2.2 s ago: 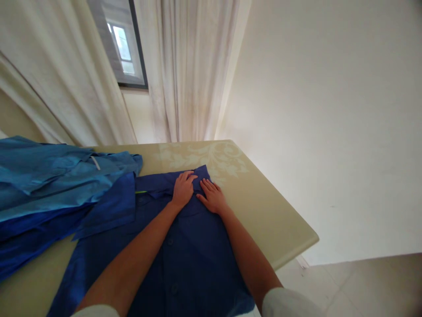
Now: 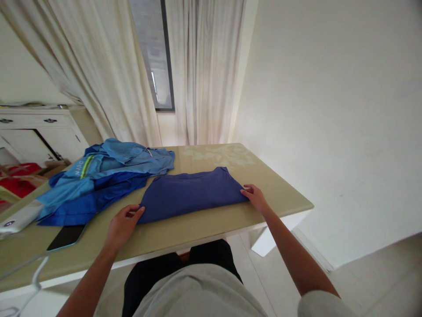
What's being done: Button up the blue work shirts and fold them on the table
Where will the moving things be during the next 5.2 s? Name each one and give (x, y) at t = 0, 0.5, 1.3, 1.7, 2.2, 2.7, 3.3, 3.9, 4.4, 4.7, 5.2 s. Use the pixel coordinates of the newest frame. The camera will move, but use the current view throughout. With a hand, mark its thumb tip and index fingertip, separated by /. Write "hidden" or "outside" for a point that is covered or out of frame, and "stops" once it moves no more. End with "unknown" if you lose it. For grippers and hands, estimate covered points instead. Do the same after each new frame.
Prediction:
dark navy work shirt: (193, 194) (189, 200) (201, 165) (219, 152) (236, 149) (236, 145) stops
light blue work shirt with yellow stripe: (109, 167) (109, 167) (109, 167) (109, 167) (109, 167) (110, 171) (194, 210) (194, 215) (199, 201) (199, 206) (190, 203)
left hand: (143, 209)/(139, 210) (146, 198)/(140, 201) (175, 183)/(173, 180) (168, 185)/(167, 184) (168, 187)/(168, 185) (145, 164)/(145, 166) (177, 186)/(175, 177) (157, 174)/(157, 176) (165, 153)/(159, 149) (153, 187)/(141, 185) (134, 165)/(130, 164)
right hand: (242, 191)/(243, 187) (228, 179)/(229, 174) (198, 203)/(194, 190) (223, 173)/(222, 169) (235, 169)/(233, 166) (226, 181)/(225, 178) (237, 169)/(236, 165) (223, 183)/(225, 178) (233, 190)/(235, 188) (230, 188)/(233, 187) (227, 187)/(227, 192)

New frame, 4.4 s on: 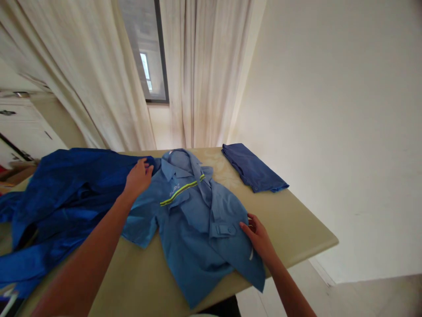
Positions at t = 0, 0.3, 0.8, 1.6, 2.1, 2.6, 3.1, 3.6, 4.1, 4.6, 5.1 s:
light blue work shirt with yellow stripe: (196, 220) (197, 225) (187, 222) (176, 211) (178, 208) (182, 224) (181, 222) (183, 205) (183, 206) (182, 217) (189, 227)
left hand: (153, 168)/(146, 162) (137, 214)/(123, 210) (108, 190)/(105, 184) (168, 212)/(171, 197) (174, 259)/(177, 251) (145, 295)/(153, 290) (161, 284)/(169, 268) (160, 220)/(157, 216) (152, 230)/(156, 226) (142, 302)/(152, 291) (180, 222)/(174, 207)
right hand: (242, 221)/(243, 214) (238, 218)/(240, 212) (234, 217)/(233, 221) (229, 155)/(228, 152) (208, 248)/(206, 234) (262, 220)/(259, 219) (242, 223)/(241, 228) (256, 196)/(253, 200) (247, 205)/(248, 205) (276, 221)/(270, 210) (266, 223)/(258, 213)

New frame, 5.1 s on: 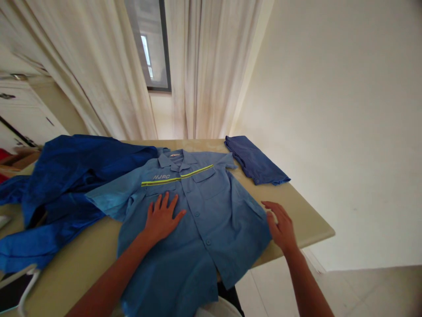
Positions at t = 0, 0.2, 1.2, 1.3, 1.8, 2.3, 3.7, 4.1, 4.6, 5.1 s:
light blue work shirt with yellow stripe: (191, 216) (194, 215) (184, 212) (183, 212) (185, 211) (186, 208) (187, 208) (190, 203) (191, 205) (192, 215)
left hand: (183, 210)/(176, 196) (190, 202)/(183, 188) (150, 155)/(141, 155) (142, 157)/(132, 165) (128, 165)/(122, 167) (137, 158)/(127, 158) (208, 262)/(219, 245) (219, 258)/(226, 234) (119, 294)/(133, 264) (143, 314)/(153, 277)
right hand: (266, 214)/(259, 205) (233, 215)/(230, 200) (215, 226)/(221, 208) (220, 210)/(224, 201) (228, 162)/(231, 162) (237, 155)/(238, 156) (239, 158)/(238, 156) (238, 196)/(234, 186) (260, 230)/(250, 220) (274, 245)/(262, 232)

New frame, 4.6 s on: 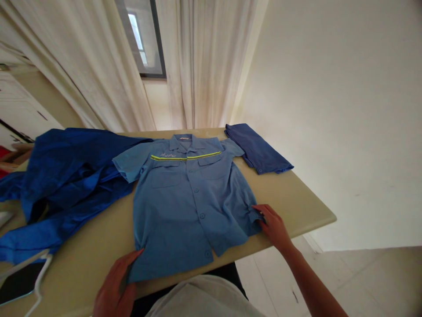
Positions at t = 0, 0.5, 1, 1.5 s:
light blue work shirt with yellow stripe: (191, 195) (193, 205) (194, 205) (193, 197)
left hand: (126, 279)/(138, 252) (150, 295)/(157, 263) (217, 222)/(220, 221) (190, 172)/(190, 174)
right hand: (261, 218)/(251, 208) (275, 232)/(263, 220) (192, 178)/(190, 174) (193, 176)/(192, 178)

